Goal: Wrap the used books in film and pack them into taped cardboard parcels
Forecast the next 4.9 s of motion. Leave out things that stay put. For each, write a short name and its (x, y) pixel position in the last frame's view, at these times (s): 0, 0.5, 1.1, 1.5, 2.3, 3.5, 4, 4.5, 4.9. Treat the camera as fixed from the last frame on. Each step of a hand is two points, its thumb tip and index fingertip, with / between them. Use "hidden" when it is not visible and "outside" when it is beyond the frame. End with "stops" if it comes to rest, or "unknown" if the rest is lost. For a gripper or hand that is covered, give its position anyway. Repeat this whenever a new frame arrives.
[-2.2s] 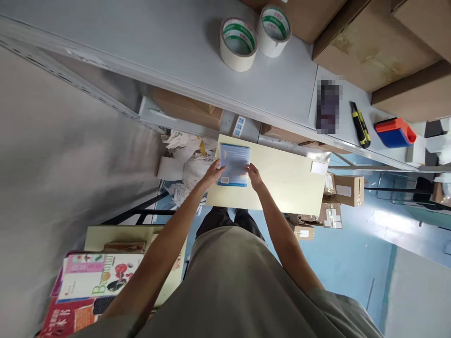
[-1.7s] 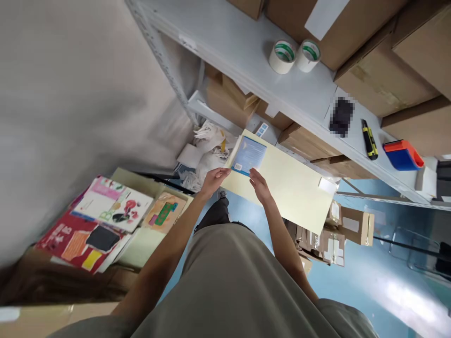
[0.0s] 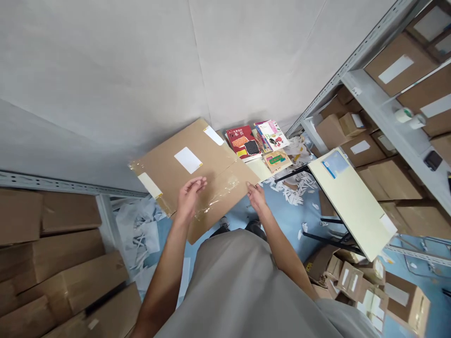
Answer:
cardboard box with white labels: (196, 177) (204, 161) (289, 178) (333, 193) (346, 204) (329, 211) (337, 213) (339, 204) (335, 201)
left hand: (202, 180)/(202, 179) (199, 168)/(197, 164) (331, 159)/(320, 144) (390, 172)/(373, 166) (387, 165)/(383, 165) (405, 166)/(390, 172) (406, 173)/(393, 175) (405, 167)/(385, 171) (401, 171)/(382, 171)
right hand: (247, 182)/(250, 182) (281, 180)/(280, 180) (380, 216)/(373, 213) (440, 251)/(438, 250) outside/(448, 243) unknown

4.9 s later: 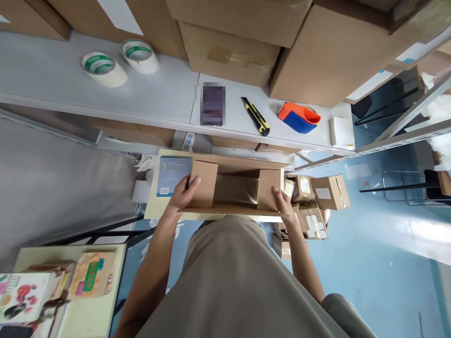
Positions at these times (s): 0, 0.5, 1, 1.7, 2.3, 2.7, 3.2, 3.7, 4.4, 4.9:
left hand: (200, 177)/(199, 177) (200, 175)/(200, 179) (193, 176)/(194, 173) (199, 200)/(200, 190) (205, 188)/(184, 159) (213, 180)/(211, 167) (211, 180)/(207, 173) (207, 175)/(206, 172) (199, 173)/(198, 169) (201, 172)/(200, 170)

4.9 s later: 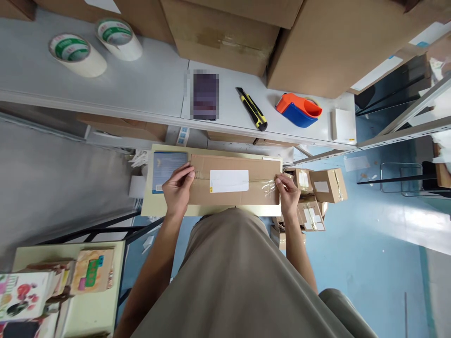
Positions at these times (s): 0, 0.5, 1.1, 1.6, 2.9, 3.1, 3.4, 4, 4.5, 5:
cardboard box with white labels: (235, 179) (235, 179) (232, 178) (233, 177) (226, 172) stops
orange and blue tape dispenser: (298, 110) (298, 110) (298, 110) (298, 110) (298, 110) (296, 109) (295, 108) (260, 164) (210, 194) (194, 197)
left hand: (195, 171)/(194, 168) (195, 171)/(195, 167) (194, 171)/(193, 168) (194, 169)/(191, 165) (227, 150)/(224, 143) (269, 131)/(269, 122) (291, 137)/(292, 127) (253, 194)/(250, 189) (141, 188)/(179, 186) (161, 187)/(173, 190)
right hand: (277, 179)/(275, 177) (277, 180)/(276, 178) (275, 180)/(273, 177) (277, 178)/(275, 176) (301, 156)/(300, 144) (297, 120)/(306, 106) (291, 114)/(296, 109) (254, 190)/(261, 170) (212, 213)/(228, 192) (180, 206)/(209, 201)

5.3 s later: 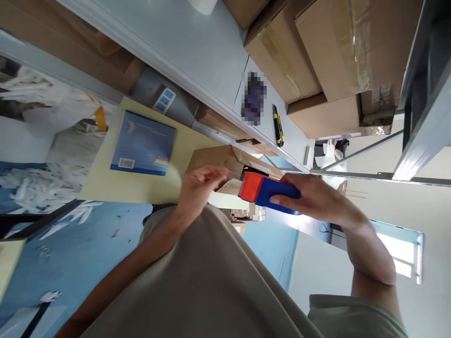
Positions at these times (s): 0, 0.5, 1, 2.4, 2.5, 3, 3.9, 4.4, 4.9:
cardboard box with white labels: (222, 166) (225, 169) (226, 169) (239, 178) (238, 177) (240, 177) (229, 176) (229, 176) (225, 177)
orange and blue tape dispenser: (268, 191) (263, 178) (262, 176) (271, 188) (270, 187) (261, 183) (306, 191) (290, 187) (285, 187)
left hand: (226, 171)/(221, 174) (216, 159)/(211, 165) (219, 161)/(213, 163) (237, 186)/(232, 178) (236, 187)/(234, 174) (230, 177)/(222, 171) (210, 172)/(210, 171) stops
right hand: (271, 196)/(282, 195) (259, 178)/(277, 184) (256, 176)/(275, 183) (267, 189)/(280, 194) (265, 188)/(277, 192) (258, 185)/(267, 187) (306, 193)/(305, 194) (291, 189)/(290, 189) (288, 189)/(284, 187)

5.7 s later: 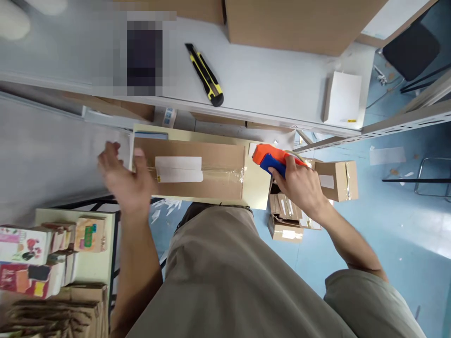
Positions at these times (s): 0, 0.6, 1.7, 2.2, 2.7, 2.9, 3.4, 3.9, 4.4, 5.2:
blue book in film: (151, 136) (151, 136) (151, 136) (151, 136) (151, 136) (151, 136) (151, 136) (151, 136) (151, 136) (148, 155)
cardboard box with white labels: (190, 169) (174, 175) (184, 171) (171, 186) (201, 170) (205, 170) (205, 173) (207, 157) (212, 162) (263, 166)
orange and blue tape dispenser: (276, 161) (265, 71) (265, 77) stops
left hand: (146, 153)/(127, 141) (262, 134)/(271, 98) (148, 163)/(150, 167) (115, 187)/(127, 185) (164, 196)/(167, 194) (164, 176)/(170, 174) (151, 162)/(161, 161) (137, 178)/(149, 183) (137, 181)/(147, 185) (136, 166)/(137, 161)
right hand: (273, 169)/(284, 163) (261, 93)/(265, 71) (228, 174)/(249, 165) (227, 210)/(241, 196) (227, 208)/(229, 209) (237, 190)/(240, 190) (234, 175)/(238, 178) (239, 188)/(241, 195) (241, 191)/(245, 194) (147, 182)/(153, 176)

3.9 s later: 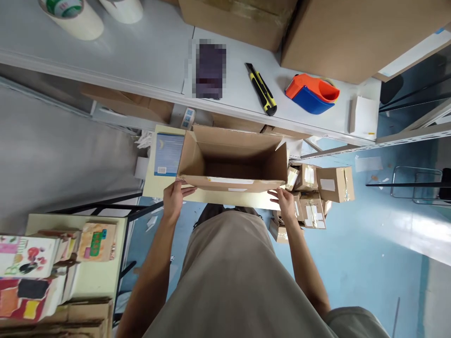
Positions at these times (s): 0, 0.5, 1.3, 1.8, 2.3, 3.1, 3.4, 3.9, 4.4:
blue book in film: (168, 155) (168, 155) (172, 156) (171, 155) (157, 155) (205, 143) (255, 144) (246, 173) (243, 186)
cardboard box with white labels: (233, 160) (231, 164) (276, 169) (276, 169) (276, 169) (276, 169) (276, 169) (226, 156) (224, 166)
left hand: (182, 176)/(186, 181) (179, 179)/(183, 184) (161, 167)/(159, 161) unknown
right hand: (277, 185)/(273, 193) (271, 190)/(271, 193) (175, 182)/(178, 176) (177, 157)/(180, 160) (154, 162)/(156, 157) (209, 188)/(213, 190) (242, 182)/(244, 174) (264, 197)/(256, 191) (263, 201)/(254, 197)

